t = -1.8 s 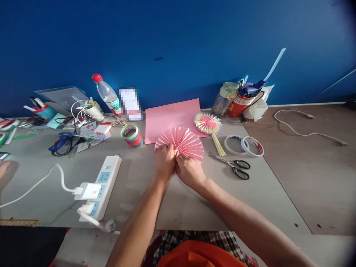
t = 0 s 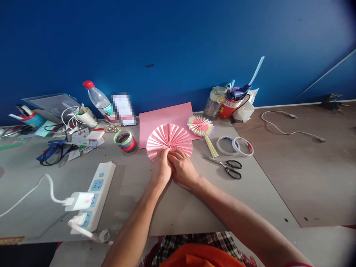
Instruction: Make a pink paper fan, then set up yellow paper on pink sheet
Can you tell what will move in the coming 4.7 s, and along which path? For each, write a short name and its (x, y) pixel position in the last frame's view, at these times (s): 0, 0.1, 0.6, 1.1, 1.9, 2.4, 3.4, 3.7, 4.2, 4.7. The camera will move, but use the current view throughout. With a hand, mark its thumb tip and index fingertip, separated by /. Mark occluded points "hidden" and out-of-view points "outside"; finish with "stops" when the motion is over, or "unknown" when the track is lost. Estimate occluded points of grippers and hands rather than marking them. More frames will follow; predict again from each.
pink pleated paper fan: (170, 141) (170, 141) (169, 139) (170, 140) (164, 140) (165, 136) (179, 157) (177, 159) (176, 156) (174, 153)
left hand: (166, 156)/(171, 149) (164, 157)/(170, 149) (155, 149)/(160, 145) (161, 154)/(161, 150) (134, 145)/(151, 134) (147, 146)/(150, 140) (149, 155)/(158, 147) (163, 152)/(157, 155) (159, 148)/(152, 153) (156, 146)/(151, 151)
right hand: (171, 165)/(166, 156) (170, 165)/(165, 155) (171, 163)/(169, 161) (178, 155)/(175, 152) (181, 150)/(174, 147) (182, 151)/(179, 142) unknown

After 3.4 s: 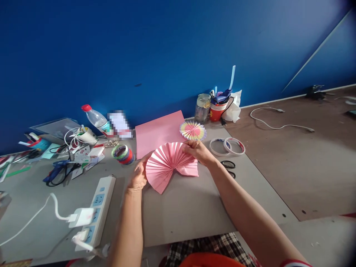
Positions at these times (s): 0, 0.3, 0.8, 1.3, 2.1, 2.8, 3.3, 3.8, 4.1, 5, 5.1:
pink pleated paper fan: (171, 164) (171, 166) (169, 163) (168, 161) (165, 157) (164, 156) (161, 152) (159, 150) (164, 141) stops
left hand: (142, 165)/(152, 157) (157, 161)/(152, 165) (153, 157)/(148, 163) (150, 156)/(147, 161) (145, 155)/(144, 158) (145, 155)/(143, 157) (143, 154)/(140, 156) unknown

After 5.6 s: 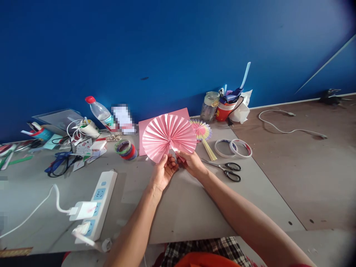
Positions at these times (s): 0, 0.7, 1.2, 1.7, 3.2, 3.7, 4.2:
pink pleated paper fan: (169, 137) (166, 138) (159, 147) (168, 150) (180, 164) (181, 167) (176, 160)
left hand: (167, 154)/(170, 155) (166, 154)/(166, 150) (163, 152)/(164, 154) (171, 156)/(171, 155) (182, 168)/(183, 165) (183, 167)/(183, 167) (178, 163)/(174, 164)
right hand: (177, 151)/(181, 154) (177, 155)/(181, 157) (172, 163)/(173, 163) (192, 145)/(186, 137) (185, 154)/(186, 128) (182, 157)/(178, 134) (178, 158)/(179, 159)

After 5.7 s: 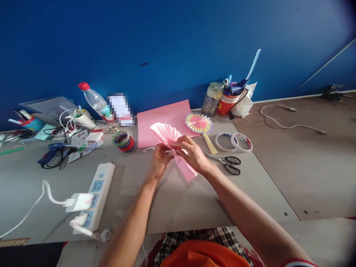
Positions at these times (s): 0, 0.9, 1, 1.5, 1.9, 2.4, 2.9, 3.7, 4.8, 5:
pink pleated paper fan: (173, 150) (175, 152) (175, 152) (173, 151) (175, 152) (175, 153) (174, 154) (180, 153) stops
left hand: (175, 153)/(170, 147) (173, 155)/(174, 151) (171, 155)/(172, 150) (171, 152)/(173, 152) (172, 154)/(171, 152) (172, 154)/(171, 152) (173, 155)/(171, 149) (174, 156)/(173, 152) (171, 159)/(176, 153) (172, 160)/(177, 152)
right hand: (177, 150)/(170, 147) (178, 149)/(172, 146) (177, 150)/(171, 147) (176, 150)/(172, 150) (176, 151)/(173, 152) stops

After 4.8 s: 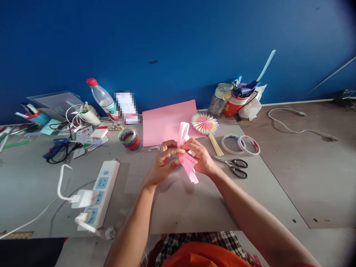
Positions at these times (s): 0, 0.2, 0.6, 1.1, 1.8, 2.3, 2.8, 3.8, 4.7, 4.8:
left hand: (179, 159)/(184, 153) (181, 160)/(185, 152) (178, 157)/(183, 158) (174, 151)/(176, 153) (176, 151)/(174, 150) (178, 153)/(177, 150) (179, 154)/(178, 153) (181, 155)/(181, 156) (181, 157)/(183, 160) (181, 157)/(183, 161)

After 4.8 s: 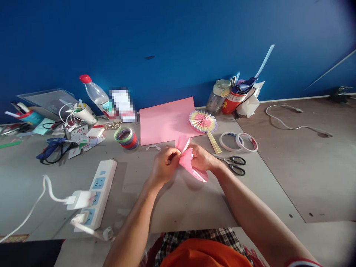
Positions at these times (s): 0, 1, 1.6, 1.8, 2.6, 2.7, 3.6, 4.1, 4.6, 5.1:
pink pleated paper fan: (187, 158) (188, 164) (187, 166) (187, 162) (188, 157) (188, 157) (190, 138) (192, 139) (193, 138) (188, 138)
left hand: (179, 155)/(181, 159) (176, 156)/(177, 158) (176, 154)/(176, 156) (176, 153)/(175, 156) (176, 156)/(179, 158) (176, 156)/(179, 158) (183, 155)/(180, 156) (179, 154)/(172, 147) (175, 153)/(175, 157) (174, 153)/(174, 157)
right hand: (182, 158)/(189, 163) (189, 154)/(186, 153) (183, 163)/(177, 168) (182, 157)/(178, 160) (181, 149)/(181, 147) (181, 148)/(180, 148) (178, 153)/(183, 155) (182, 151)/(182, 154) (181, 150)/(181, 152) (198, 143)/(198, 144)

